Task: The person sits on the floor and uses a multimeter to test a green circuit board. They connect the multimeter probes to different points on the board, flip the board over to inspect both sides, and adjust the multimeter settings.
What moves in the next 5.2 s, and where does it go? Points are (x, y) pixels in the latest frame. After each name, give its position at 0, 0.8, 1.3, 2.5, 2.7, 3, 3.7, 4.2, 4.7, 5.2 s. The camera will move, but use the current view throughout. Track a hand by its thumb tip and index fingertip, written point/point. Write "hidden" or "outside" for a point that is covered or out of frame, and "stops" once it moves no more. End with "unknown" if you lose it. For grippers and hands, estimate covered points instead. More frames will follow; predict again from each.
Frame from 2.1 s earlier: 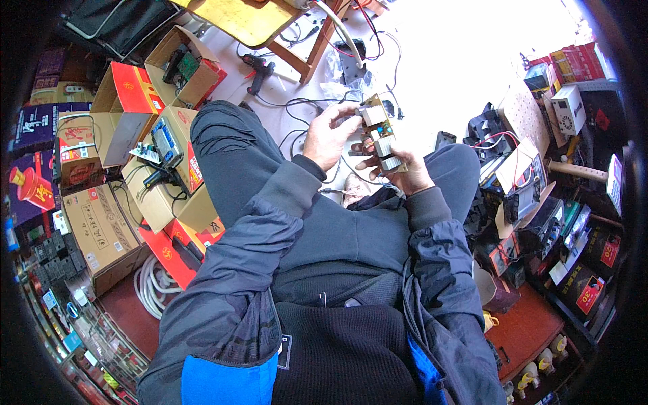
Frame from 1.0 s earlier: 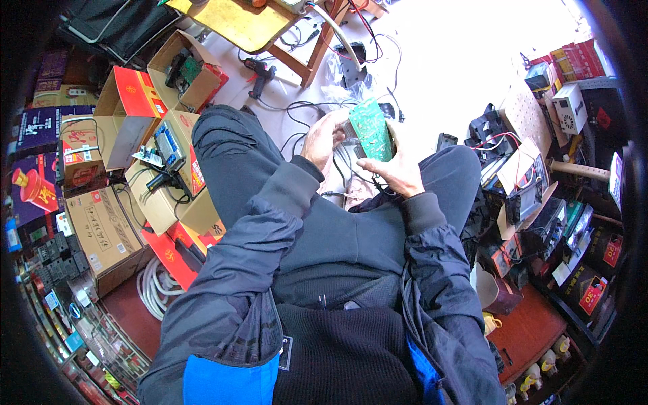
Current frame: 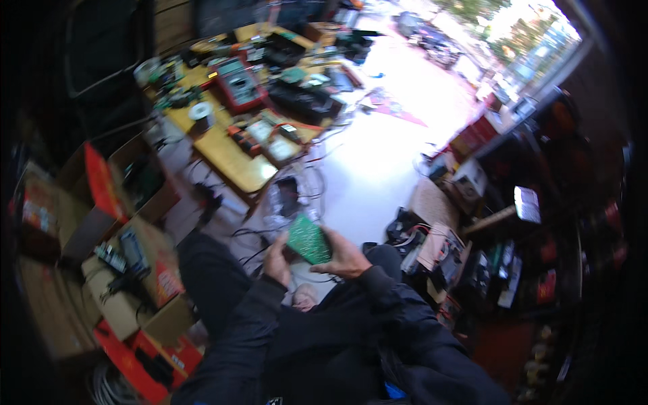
right hand: (314, 269)/(323, 226) (316, 270)/(319, 228) (313, 275)/(323, 230) (317, 282)/(323, 238) (322, 276)/(327, 233) (342, 305)/(317, 305) (299, 348)/(273, 342) (227, 378)/(207, 367) (171, 382)/(158, 367) (307, 204)/(297, 204)

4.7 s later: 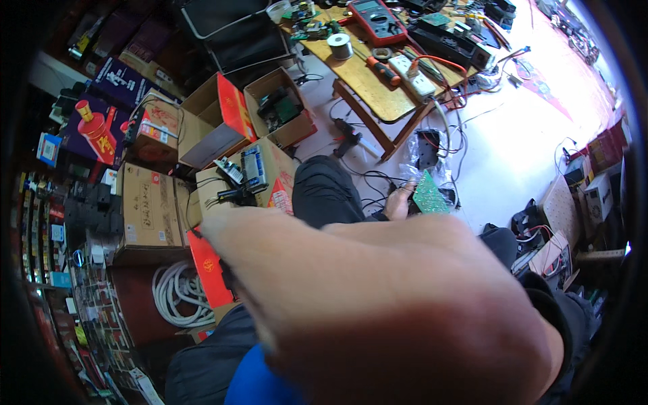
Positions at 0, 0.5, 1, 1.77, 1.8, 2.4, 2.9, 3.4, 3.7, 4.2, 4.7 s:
green circuit board with heat sinks: (429, 195) (425, 199) (425, 194) (440, 184) (440, 184) (438, 176) (436, 173) (437, 176) (435, 179) (428, 185) (425, 187)
left hand: (413, 184)/(424, 187) (401, 179)/(414, 181) (399, 173)/(413, 175) (424, 172)/(428, 168) (424, 171)/(428, 167) (406, 157)/(424, 152) (406, 159)/(422, 156) (410, 163)/(425, 159) (408, 164)/(423, 162) (403, 162)/(420, 169) (401, 168)/(415, 175)
right hand: (214, 268)/(213, 253) (442, 144)/(432, 144) (527, 245)/(528, 244) (528, 219)/(531, 214) (527, 215)/(530, 209) (519, 218)/(520, 214) (518, 216)/(519, 213) stops

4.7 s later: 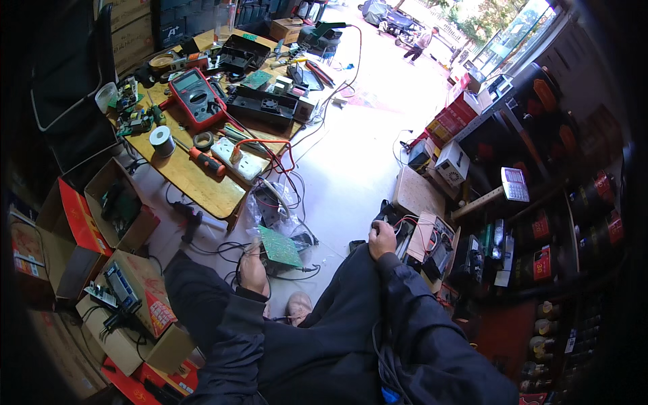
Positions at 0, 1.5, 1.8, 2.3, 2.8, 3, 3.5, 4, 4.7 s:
green circuit board with heat sinks: (279, 248) (286, 240) (286, 239) (293, 248) (299, 263) (303, 261) stops
left hand: (250, 241)/(266, 240) (258, 243)/(269, 235) (257, 244)/(268, 234) (264, 247)/(278, 240) (271, 247)/(284, 247) (276, 247)/(287, 248) (283, 253)/(284, 253) (284, 256)/(283, 255) (288, 260)/(285, 252)
right hand: (374, 230)/(375, 224) (377, 227)/(377, 222) (377, 227)/(378, 222) (333, 256)/(340, 224) (317, 280)/(313, 260) (320, 271)/(306, 272) (326, 259)/(302, 272) (323, 262)/(299, 275) (327, 258)/(298, 273)

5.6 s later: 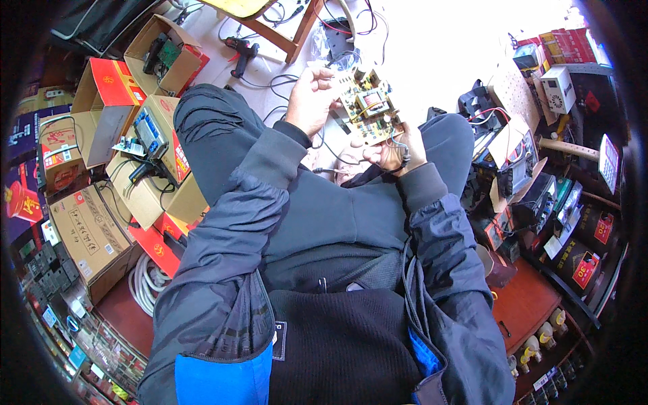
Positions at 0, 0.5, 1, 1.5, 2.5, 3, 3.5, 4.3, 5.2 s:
green circuit board with heat sinks: (369, 104) (369, 104) (368, 104) (368, 104) (372, 103) (374, 100) (380, 91) (367, 92) (367, 94)
left hand: (340, 89)/(333, 75) (342, 89)/(334, 73) (345, 89)/(334, 73) (344, 89)/(333, 73) (344, 90)/(339, 87) (368, 113)/(361, 108) (357, 110)/(353, 107) (343, 106)/(343, 103) (344, 108)/(343, 105)
right hand: (399, 108)/(362, 112) (399, 109)/(363, 112) (398, 109)/(362, 113) (396, 109)/(361, 111) (405, 108)/(371, 105) (399, 107)/(370, 113) (388, 110)/(375, 106) (363, 124)/(403, 93) (362, 125)/(397, 97)

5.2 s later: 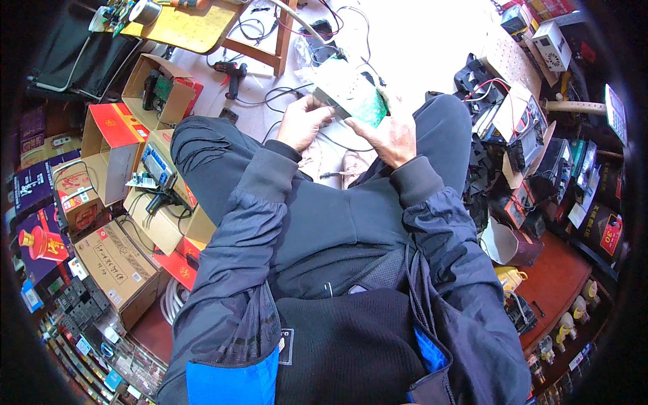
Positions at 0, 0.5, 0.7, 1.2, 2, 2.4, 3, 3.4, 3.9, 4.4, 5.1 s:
green circuit board with heat sinks: (350, 93) (351, 93) (349, 92) (373, 80) (384, 79) (383, 78) (378, 79) (365, 82) (352, 93) (348, 94) (342, 97)
small black cooling fan: hidden hidden (329, 112) (338, 104) (348, 109) (349, 109) (341, 110) (347, 106) hidden hidden hidden
left hand: (330, 111)/(330, 109) (330, 109)/(332, 106) (328, 103)/(333, 100) (336, 120)/(328, 92) (335, 101)/(343, 100) (334, 102)/(343, 98) (332, 103)/(339, 97) (333, 108)/(338, 100) (333, 106)/(337, 95) stops
right hand: (349, 125)/(380, 89) (355, 117)/(376, 94) (367, 108)/(365, 105) (399, 96)/(371, 98) (407, 89)/(377, 98) (404, 89)/(377, 98) (397, 94)/(373, 99) (382, 99)/(371, 104) (356, 121)/(376, 93) (354, 123)/(375, 97) (362, 113)/(360, 105)

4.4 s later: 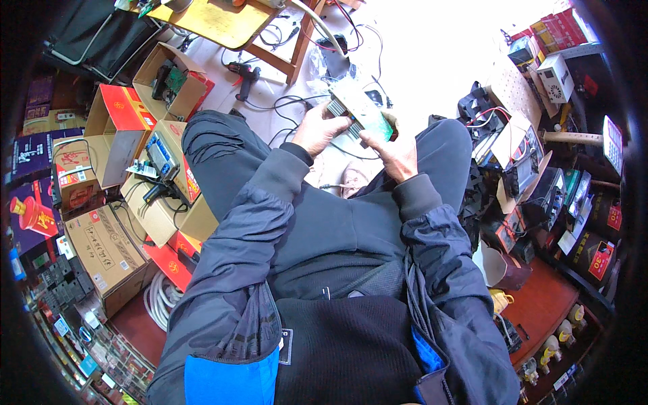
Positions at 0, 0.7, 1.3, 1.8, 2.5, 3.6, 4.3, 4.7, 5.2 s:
green circuit board with heat sinks: (359, 109) (354, 112) (360, 107) (361, 107) (366, 108) (354, 107) (359, 105) (372, 114) (388, 118)
left hand: (348, 121)/(348, 107) (340, 119)/(348, 109) (339, 110)/(346, 108) (340, 104)/(346, 102) (351, 110)/(356, 103) (338, 106)/(344, 101) (345, 106)/(352, 100) (369, 120)/(367, 113) (357, 104)/(362, 102)
right hand: (362, 137)/(383, 115) (372, 129)/(369, 121) (365, 134)/(383, 114) (356, 141)/(388, 106) (366, 141)/(394, 108) (456, 96)/(460, 91) (459, 92)/(460, 95) (378, 155)/(390, 112) (417, 138)/(378, 130)

